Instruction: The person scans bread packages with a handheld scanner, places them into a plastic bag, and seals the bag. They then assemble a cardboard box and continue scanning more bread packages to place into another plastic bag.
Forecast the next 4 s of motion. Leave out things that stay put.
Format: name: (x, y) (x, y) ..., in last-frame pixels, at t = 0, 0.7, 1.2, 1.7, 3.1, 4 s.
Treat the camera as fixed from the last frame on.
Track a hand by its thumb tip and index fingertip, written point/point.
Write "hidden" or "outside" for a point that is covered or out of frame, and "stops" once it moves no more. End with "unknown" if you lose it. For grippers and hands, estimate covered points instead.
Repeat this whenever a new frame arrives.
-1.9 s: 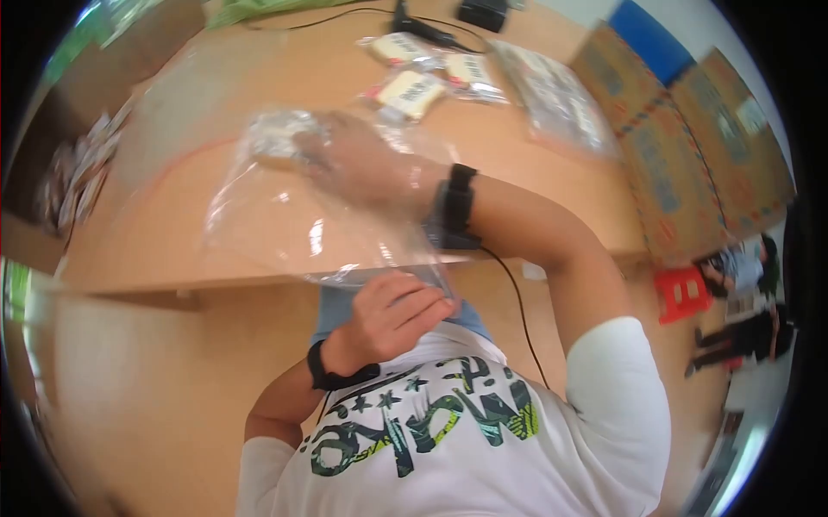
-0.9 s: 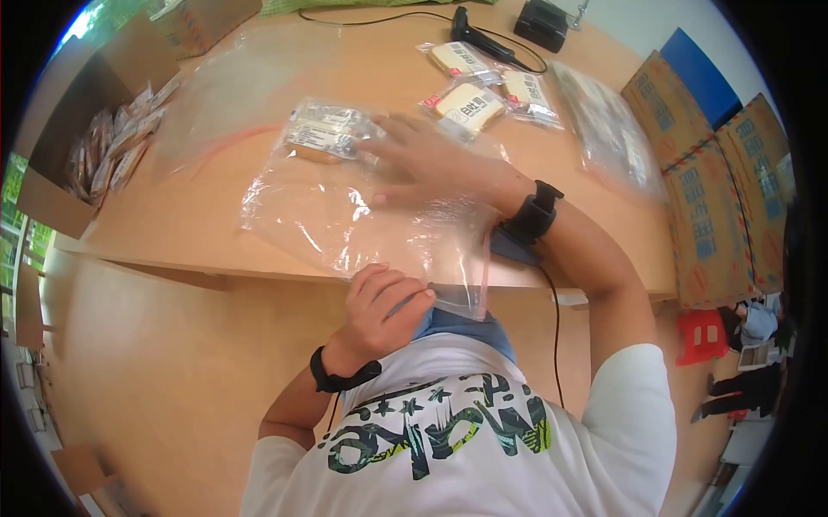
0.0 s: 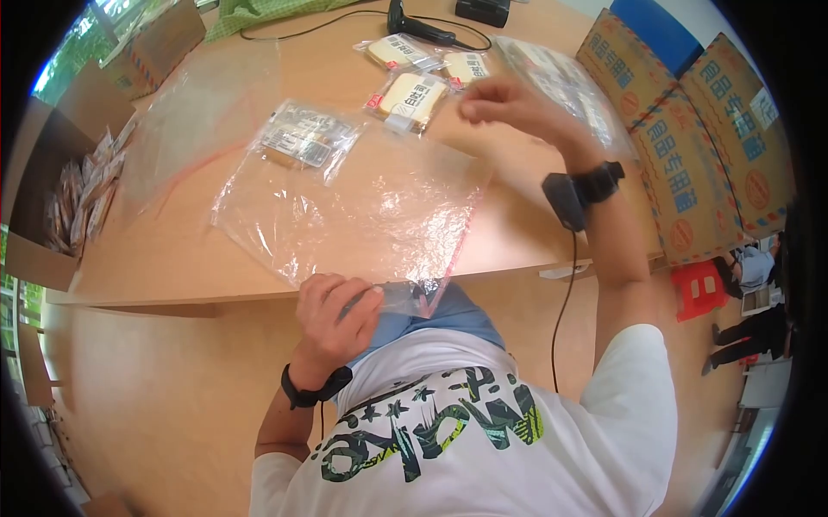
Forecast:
clear zip bag with red seal: (352, 207) (355, 202) (359, 204) (388, 208) (331, 218) (316, 212)
wrapped bread slice: (410, 98) (412, 100) (509, 203) (481, 228) (258, 211) (357, 208)
left hand: (378, 306)/(376, 290) (405, 292)/(403, 264) (391, 265)/(390, 258) (376, 259)/(379, 252) (402, 323)/(376, 281) (216, 229)/(212, 217)
right hand: (469, 118)/(458, 117) (441, 107)/(429, 87) (564, 204)/(547, 178) (503, 237)/(497, 226) (357, 234)/(311, 204) (438, 183)/(425, 174)

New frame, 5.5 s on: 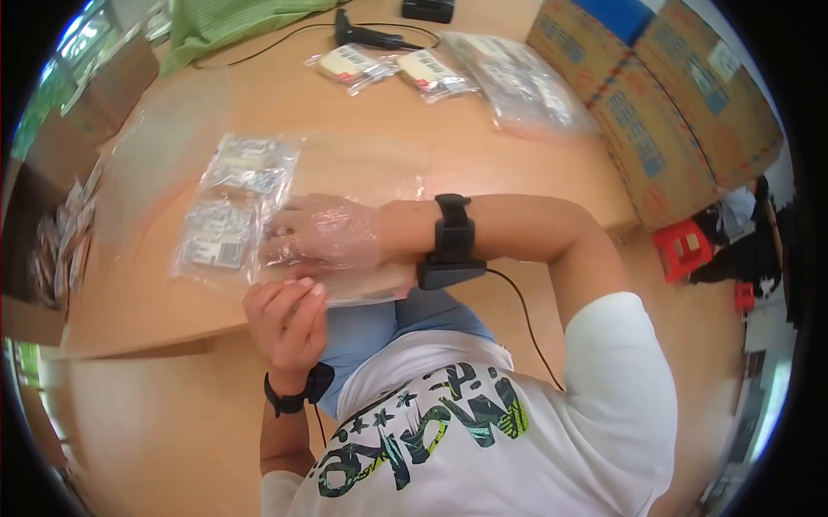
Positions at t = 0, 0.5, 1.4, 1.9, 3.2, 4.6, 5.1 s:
wrapped bread slice: (431, 74) (423, 70) (459, 97) (456, 232) (343, 170) stops
wrapped bread slice: (351, 66) (351, 66) (351, 66) (351, 66) (351, 66) (472, 101) (490, 219)
left hand: (319, 297)/(320, 292) (370, 315)/(350, 289) (378, 286)/(377, 273) (347, 270)/(342, 261) (377, 282)/(378, 276) (413, 256)/(401, 235) (382, 233)/(378, 229)
right hand: (306, 273)/(278, 255) (426, 74)/(435, 61) (508, 94)/(481, 93) (480, 201)/(439, 196) (402, 233)/(387, 214) (487, 84)/(473, 85) (506, 200)/(455, 171)

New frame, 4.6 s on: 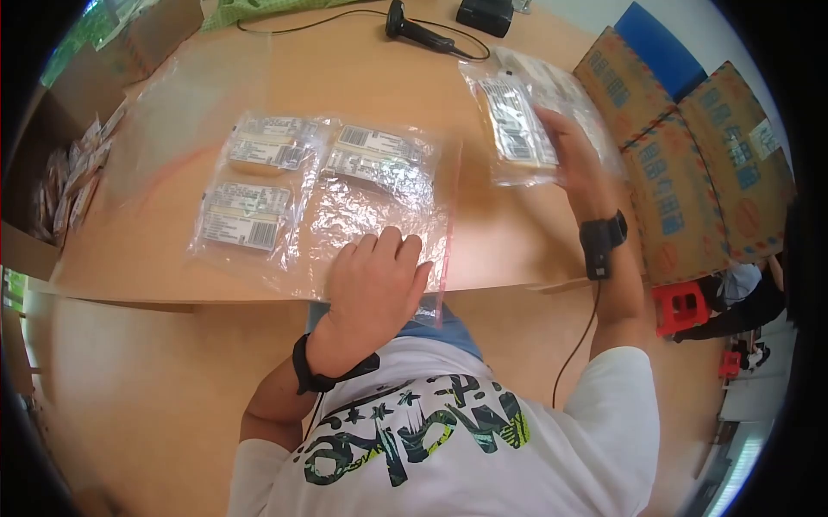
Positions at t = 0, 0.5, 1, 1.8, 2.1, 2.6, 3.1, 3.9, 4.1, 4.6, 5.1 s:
clear zip bag with red seal: (330, 207) (332, 210) (326, 221) (312, 234) (313, 224) (325, 220) (396, 209) (402, 191) (402, 188) (417, 180) (427, 183)
wrapped bread slice: (274, 143) (274, 143) (274, 143) (274, 143) (274, 143) (287, 147) (423, 123) stops
wrapped bread slice: (243, 217) (243, 217) (243, 217) (243, 217) (243, 217) (243, 219) (346, 129) (357, 129) stops
wrapped bread slice: (370, 159) (370, 159) (370, 159) (370, 159) (370, 159) (387, 181) (448, 220) (455, 212) stops
wrapped bread slice: (514, 124) (510, 249) (398, 251) (350, 273) (352, 271) (352, 261) (350, 228) (352, 222) (354, 220) (354, 218) (361, 216)
left hand: (424, 268)/(417, 244) (399, 241)/(397, 236) (392, 264)/(389, 255) (331, 255)/(284, 186) (329, 297)/(287, 218) (389, 329)/(403, 322) (331, 310)/(335, 294) (337, 278)/(323, 289) (336, 272)/(312, 263) (319, 265)/(305, 255) (322, 292)/(330, 278)
right hand: (532, 110)/(517, 108) (530, 233)/(484, 191) (405, 234)/(372, 201) (398, 268)/(367, 215) (460, 194)/(451, 180) (460, 174)/(459, 164) (493, 302)/(507, 241) (491, 257)/(503, 262) (493, 251)/(505, 242) (392, 299)/(375, 269) (383, 298)/(376, 262)

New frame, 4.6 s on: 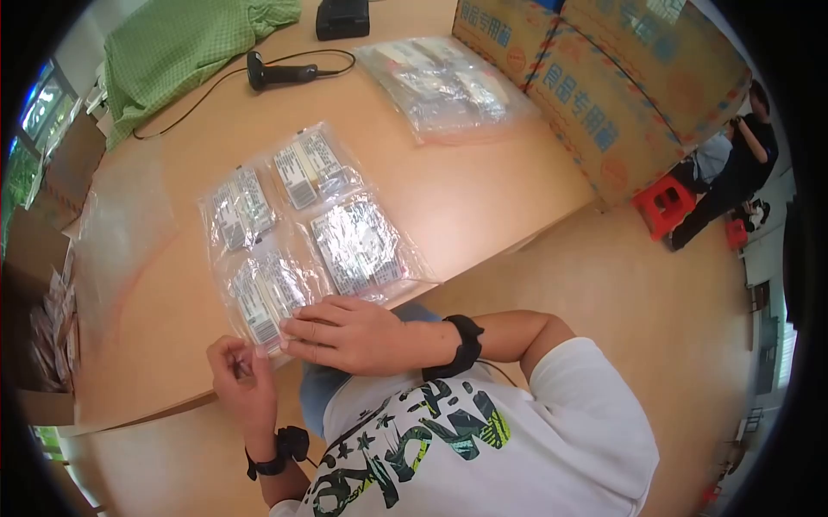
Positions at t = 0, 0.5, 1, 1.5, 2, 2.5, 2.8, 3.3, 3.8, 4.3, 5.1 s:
clear zip bag with red seal: (304, 239) (318, 241) (367, 231) (379, 19) (445, 77) (442, 76) (447, 79) (441, 83) (444, 82) (439, 73) (444, 85)
wrapped bread slice: (310, 168) (313, 170) (304, 84) (303, 9) (399, 58) (405, 55) (409, 53) (403, 55) stops
wrapped bread slice: (239, 211) (244, 214) (298, 82) outside (412, 2) (438, 32) (450, 48) (441, 50) (449, 46) stops
wrapped bread slice: (357, 243) (357, 249) (379, 125) (398, 39) (445, 89) (424, 79) (426, 86) (425, 90) (428, 87) (419, 83) (432, 98)
wrapped bread slice: (269, 295) (273, 292) (364, 129) (470, 4) (482, 49) (490, 83) (495, 89) stops
left hand: (257, 347)/(242, 344) (268, 369)/(266, 357) (182, 261)/(154, 244) (278, 215)/(279, 196) (278, 222)/(287, 218) (282, 221)/(289, 219) (282, 223)/(290, 223) (281, 224)/(289, 225) (430, 141)/(414, 109) (427, 113)/(432, 110) (431, 141)/(438, 137)
right hand: (323, 355)/(294, 339) (318, 356)/(292, 333) (326, 253)/(320, 234) (473, 19)/(454, 20) (479, 106)/(493, 96) (486, 103)/(474, 102) (491, 105)/(478, 111) (490, 112)/(486, 118) (492, 108)/(490, 114) (510, 104)/(504, 108) (518, 113)/(544, 106)

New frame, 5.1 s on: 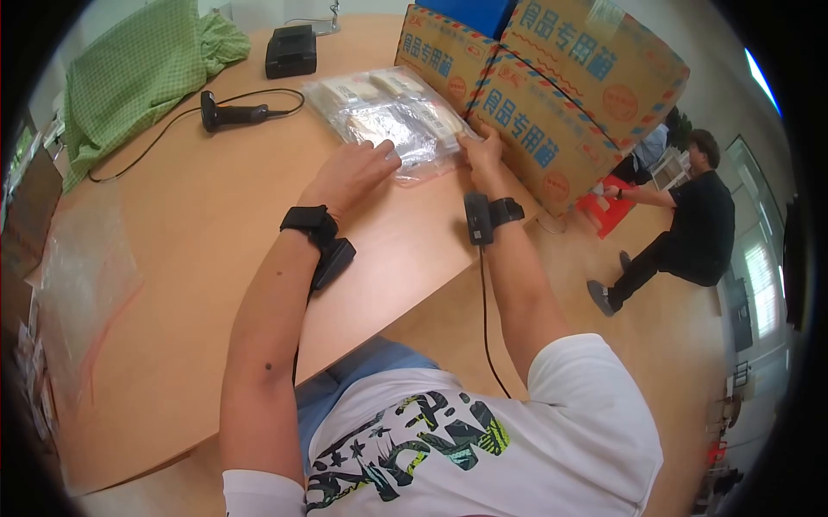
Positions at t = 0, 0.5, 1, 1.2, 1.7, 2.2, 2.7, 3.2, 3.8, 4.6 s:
left hand: (381, 170)/(387, 165) (382, 168)/(386, 167) (377, 175)/(379, 168) (351, 148)/(347, 148) (378, 169)/(356, 184) (374, 172)/(355, 183) (364, 186)/(357, 185) (69, 274)/(65, 265) (46, 364)/(32, 358) (76, 318)/(60, 297)
right hand: (458, 135)/(481, 126) (367, 92)/(377, 60) unknown

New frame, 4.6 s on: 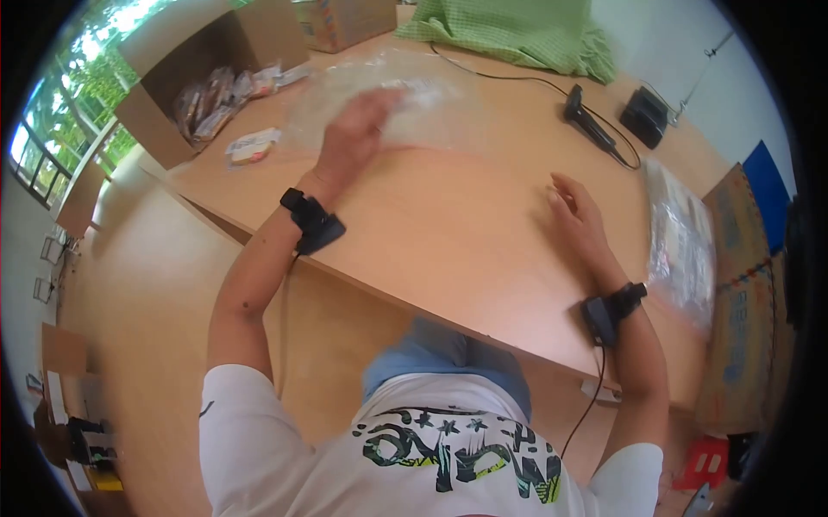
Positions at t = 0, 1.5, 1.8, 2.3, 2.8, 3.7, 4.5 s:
wrapped bread slice: (414, 98) (537, 126) (495, 83) (490, 87) (483, 158) (466, 94) (482, 84)
black handheld barcode scanner: (586, 120) (586, 120) (586, 120) (586, 120) (586, 120) (586, 120) (605, 113)
left hand: (391, 116)/(394, 91) (487, 122)/(520, 117) (464, 88)/(458, 88) (467, 94)/(463, 91) (481, 100)/(491, 105) (457, 103)/(457, 103) (473, 89)/(478, 91)
right hand: (551, 198)/(553, 179) (581, 146)/(571, 150) (583, 144)/(568, 148) (566, 151)/(555, 154) (525, 143)/(518, 153) (586, 132)/(603, 111) (605, 128)/(600, 113)

